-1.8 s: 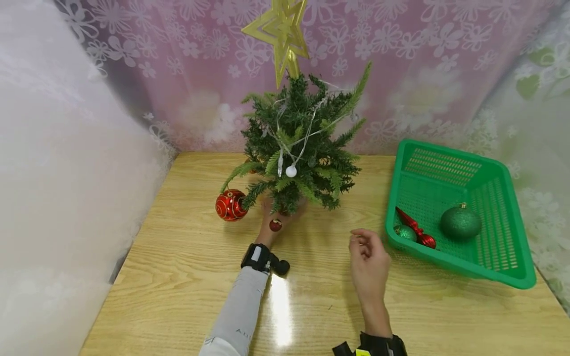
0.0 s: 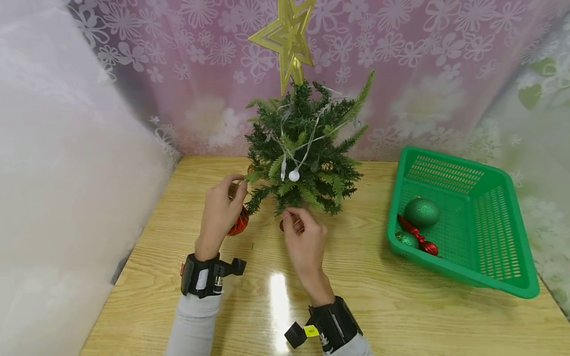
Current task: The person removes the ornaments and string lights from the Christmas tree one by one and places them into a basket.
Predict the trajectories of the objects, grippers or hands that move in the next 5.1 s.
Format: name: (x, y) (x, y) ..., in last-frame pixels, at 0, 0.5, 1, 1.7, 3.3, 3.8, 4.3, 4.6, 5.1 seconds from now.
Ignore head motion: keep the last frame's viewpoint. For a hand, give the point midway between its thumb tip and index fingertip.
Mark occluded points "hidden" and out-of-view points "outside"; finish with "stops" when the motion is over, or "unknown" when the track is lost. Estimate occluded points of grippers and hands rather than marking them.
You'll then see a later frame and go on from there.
small dark red ball ornament: (283, 225) (291, 239) (331, 251) (447, 244) (466, 259) stops
large red ball ornament with gold swirls: (237, 221) (237, 221) (237, 221) (237, 221) (237, 221) (237, 221) (288, 248) (295, 249) (299, 246)
left hand: (250, 181) (257, 187) (261, 190) (276, 203) (288, 209) (289, 209) (289, 212) (291, 215) (293, 217)
right hand: (288, 212) (278, 227) (337, 238) (468, 229) (488, 244) unknown

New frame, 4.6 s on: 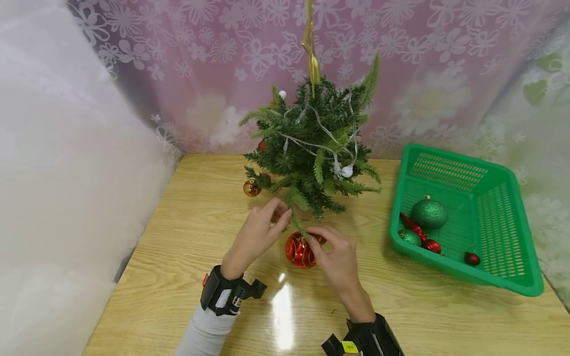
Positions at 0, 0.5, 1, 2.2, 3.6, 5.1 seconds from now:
large red ball ornament with gold swirls: (302, 250) (306, 248) (304, 246) (309, 245) (312, 267) (456, 239)
right hand: (310, 235) (314, 232) (311, 230) (309, 228) (322, 243) (484, 220)

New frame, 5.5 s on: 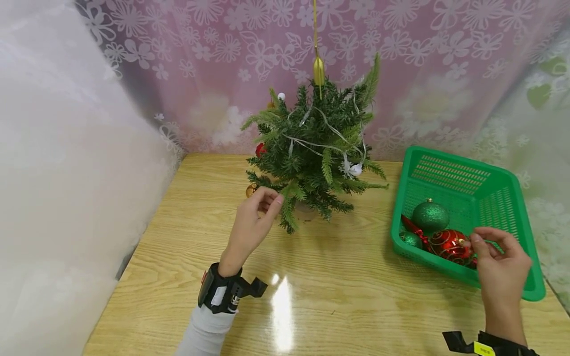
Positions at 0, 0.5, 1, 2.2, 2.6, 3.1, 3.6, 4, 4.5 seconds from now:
gold star tree topper: (316, 39) (316, 39) (316, 39) (316, 39) (316, 39) (316, 39) (334, 37) (332, 34) (382, 15)
left hand: (285, 199) (242, 152) (254, 120) (255, 139) (257, 143) (270, 157) (278, 166) stops
right hand: (475, 231) (461, 242) (467, 245) (457, 247) (430, 214) (369, 120) (345, 92) (347, 86) (377, 74)

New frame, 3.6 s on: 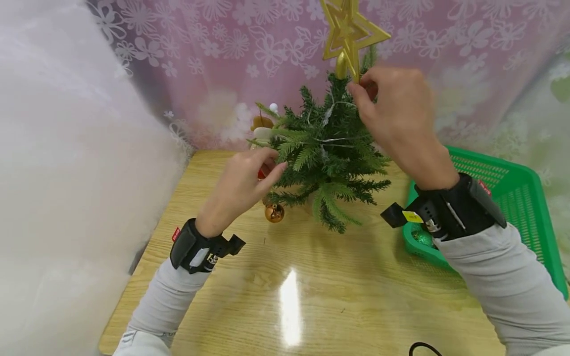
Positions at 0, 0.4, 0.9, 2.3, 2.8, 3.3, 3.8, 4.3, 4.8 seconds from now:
gold star tree topper: (349, 28) (347, 25) (401, 4) (513, 101) (496, 141) (489, 160) (481, 173) (470, 187) (460, 197)
right hand: (358, 87) (360, 81) (392, 68) (484, 142) (480, 170) (476, 185) (467, 197) (460, 206) (453, 212)

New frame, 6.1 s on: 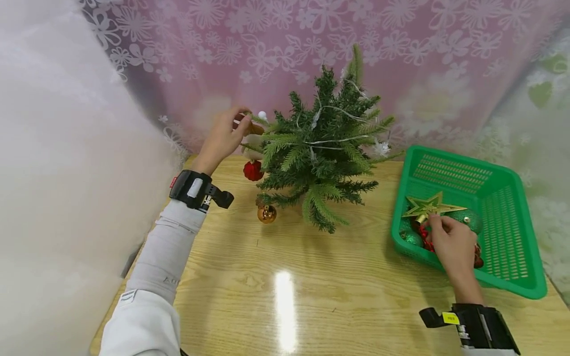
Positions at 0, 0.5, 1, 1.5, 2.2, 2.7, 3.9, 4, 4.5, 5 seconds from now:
small artificial Christmas tree: (321, 151) (318, 149) (312, 146) (307, 145) stops
shiny gold ball ornament: (266, 214) (266, 214) (266, 214) (266, 214) (310, 237) (308, 232) (344, 240) (356, 234) (395, 222) (425, 228)
left hand: (258, 117) (249, 126) (247, 145) (257, 163) (267, 176) (269, 179) stops
right hand: (431, 220) (413, 224) (383, 233) (344, 227) (320, 215) (323, 219) (364, 229) (374, 224) (425, 211) (452, 213)

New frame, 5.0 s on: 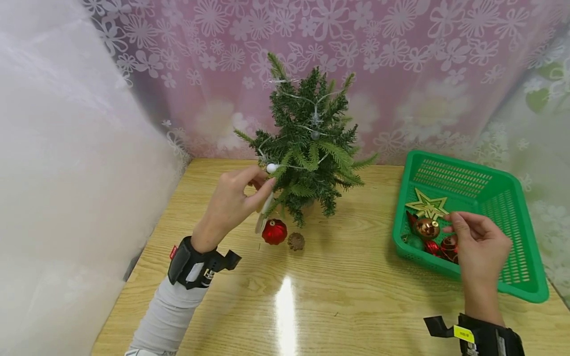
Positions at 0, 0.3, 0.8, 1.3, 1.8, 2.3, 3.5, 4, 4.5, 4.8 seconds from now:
shiny gold ball ornament: (427, 228) (436, 248) (433, 249) (435, 251) stops
brown pine cone ornament: (296, 241) (296, 241) (296, 241) (296, 241) (296, 241) (296, 241) (314, 240) (315, 237) (323, 240) (342, 238)
left hand: (275, 185) (277, 185) (277, 186) (279, 187) (283, 188) (287, 191) (291, 193) stops
right hand: (452, 214) (453, 224) (447, 240) (442, 232) (378, 236) (320, 236) (320, 225) (321, 222) (330, 224) (347, 222)

